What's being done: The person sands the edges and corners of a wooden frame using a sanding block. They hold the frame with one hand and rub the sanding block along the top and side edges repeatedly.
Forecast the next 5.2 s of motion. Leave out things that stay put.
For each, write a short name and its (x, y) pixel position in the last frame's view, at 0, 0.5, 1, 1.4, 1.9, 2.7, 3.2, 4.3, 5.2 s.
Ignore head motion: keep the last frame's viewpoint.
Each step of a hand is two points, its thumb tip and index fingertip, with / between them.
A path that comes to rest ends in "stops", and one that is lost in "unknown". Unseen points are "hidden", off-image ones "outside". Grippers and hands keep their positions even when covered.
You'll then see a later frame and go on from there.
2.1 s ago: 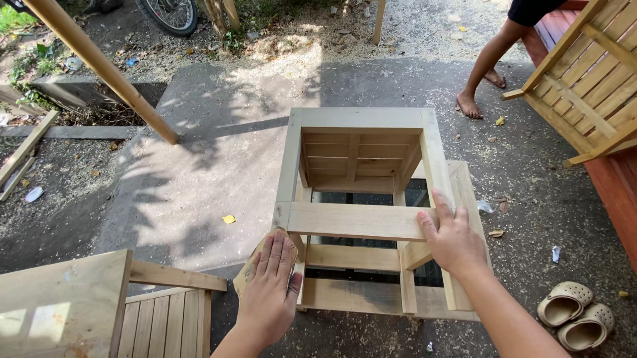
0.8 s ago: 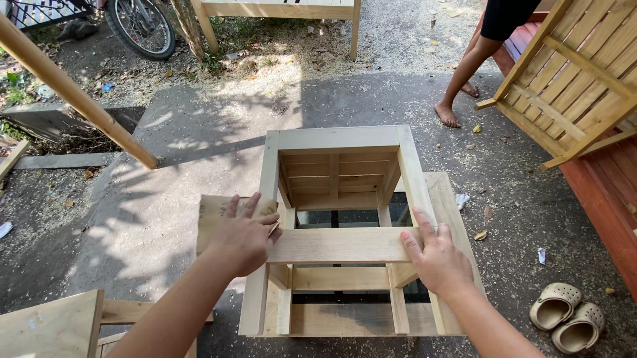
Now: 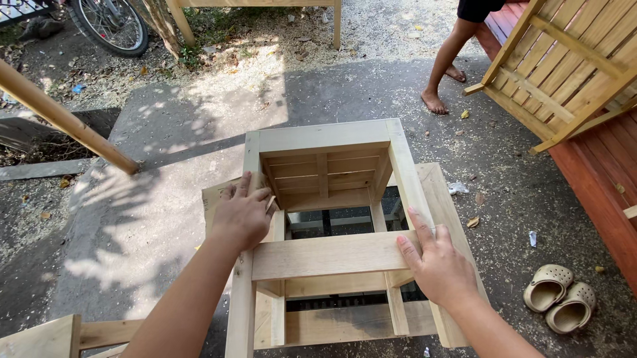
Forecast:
sheet of sandpaper: (231, 202) (234, 219) (236, 218) (233, 226) (238, 232) (234, 309) (230, 287) (234, 271) (230, 269)
pale wooden stool frame: (328, 222) (332, 221) (332, 220) (331, 218) (334, 211) (332, 204) (333, 203) (336, 209) (335, 211)
left hand: (273, 205)/(268, 191) (268, 228)/(268, 217) (270, 221)/(269, 202) (261, 237)/(263, 220) (268, 231)/(254, 204) (263, 305)/(240, 272) (270, 271)/(245, 240) (268, 263)/(258, 236) (262, 271)/(257, 238)
right hand: (402, 239)/(415, 208) (401, 237)/(414, 207) (401, 236)/(413, 209) (398, 234)/(411, 206) (398, 224)/(411, 196) (397, 241)/(411, 206) (406, 245)/(425, 210) (412, 255)/(425, 218) (414, 261)/(428, 221)

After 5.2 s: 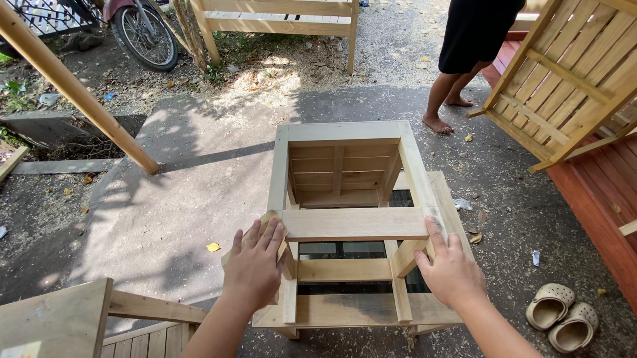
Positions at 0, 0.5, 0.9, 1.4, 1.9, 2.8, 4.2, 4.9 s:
sheet of sandpaper: (254, 247) (259, 229) (257, 242) (259, 226) (260, 229) (254, 255) (249, 290) (248, 291)
left hand: (282, 250)/(279, 222) (286, 232)/(280, 209) (287, 244)/(279, 219) (287, 229)/(275, 205) (284, 233)/(274, 209) (285, 264)/(277, 233) (288, 294)/(284, 256) (283, 292)/(281, 254)

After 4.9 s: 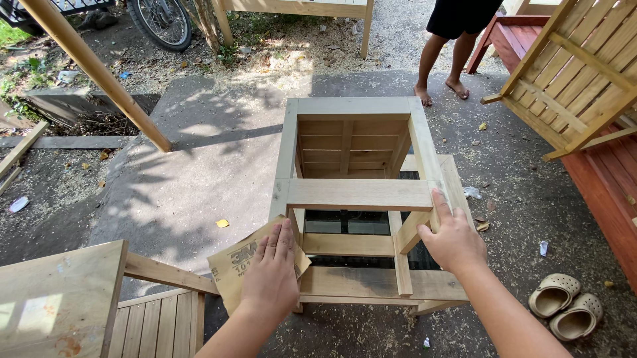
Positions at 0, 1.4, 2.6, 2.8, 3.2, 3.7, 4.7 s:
sheet of sandpaper: (255, 261) (254, 268) (255, 257) (256, 249) (253, 259) (285, 270) (298, 264)
pale wooden stool frame: (355, 179) (356, 179) (356, 177) (356, 177) (356, 177) (356, 175) (370, 181)
left hand: (289, 263)/(287, 228) (294, 263)/(289, 226) (299, 253)/(287, 220) (294, 249)/(283, 219) (288, 262)/(279, 228) (323, 281)/(324, 259) (291, 208)/(280, 194)
right hand: (422, 227)/(439, 188) (420, 228)/(438, 187) (421, 226)/(439, 186) (421, 228)/(438, 188) (421, 228)/(439, 188) (384, 247)/(394, 216) (295, 232)/(276, 246)

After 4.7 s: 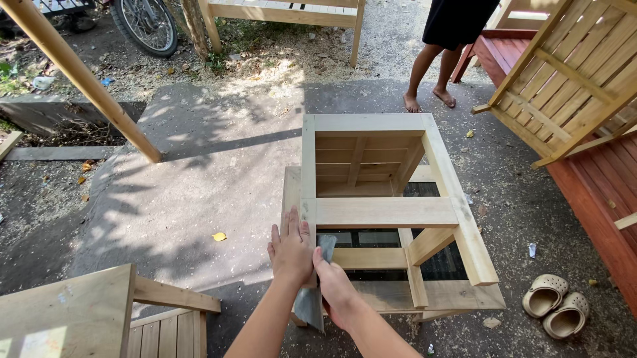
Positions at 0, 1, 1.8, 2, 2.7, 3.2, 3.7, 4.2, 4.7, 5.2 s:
right hand: (315, 249)/(294, 263) (318, 245)/(297, 261) (316, 248)/(304, 258) (319, 241)/(300, 252) (322, 240)/(302, 255) (320, 242)/(300, 257) (320, 250)/(304, 261) (318, 244)/(302, 253) (317, 251)/(300, 262) (316, 247)/(303, 259)

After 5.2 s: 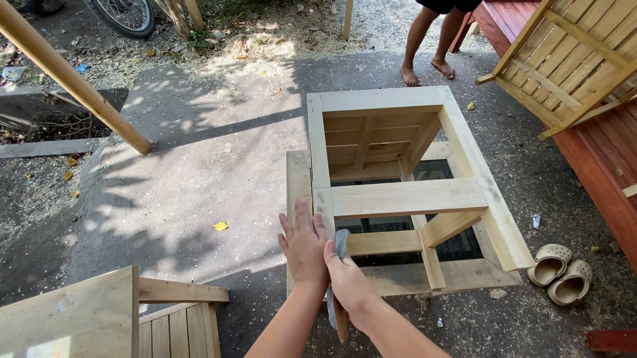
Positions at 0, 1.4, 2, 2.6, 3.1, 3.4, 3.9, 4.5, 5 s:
sheet of sandpaper: (337, 278) (457, 201) (422, 201) (368, 205) (369, 204) (452, 203) (386, 200) (358, 187) (367, 197)
pale wooden stool frame: (397, 179) (392, 179) (393, 180) (393, 177) (392, 178) (392, 180) (394, 178) (385, 173) (386, 176)
left hand: (319, 215)/(301, 201) (322, 215)/(308, 197) (332, 221)/(312, 196) (319, 215)/(308, 194) (319, 216)/(306, 196) (322, 218)/(308, 195) (321, 218)/(307, 197) (306, 202)/(297, 199) (305, 202)/(298, 204)
right hand: (330, 234)/(314, 247) (458, 184)/(445, 186) (402, 203)/(391, 170) (355, 217)/(332, 188) (351, 217)/(332, 186) (427, 206)/(425, 168) (364, 228)/(356, 194) (336, 211)/(324, 185) (336, 222)/(323, 192)

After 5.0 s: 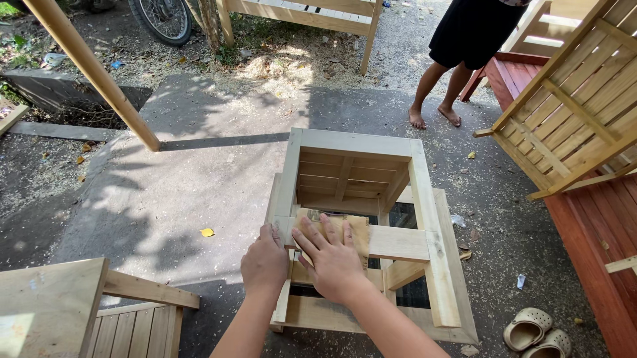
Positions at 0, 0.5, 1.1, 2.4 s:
sheet of sandpaper: (332, 237) (337, 245) (328, 234) (391, 247)
right hand: (298, 256)/(292, 225) (304, 259)/(296, 230) (297, 245)/(296, 220) (384, 264)/(367, 223)

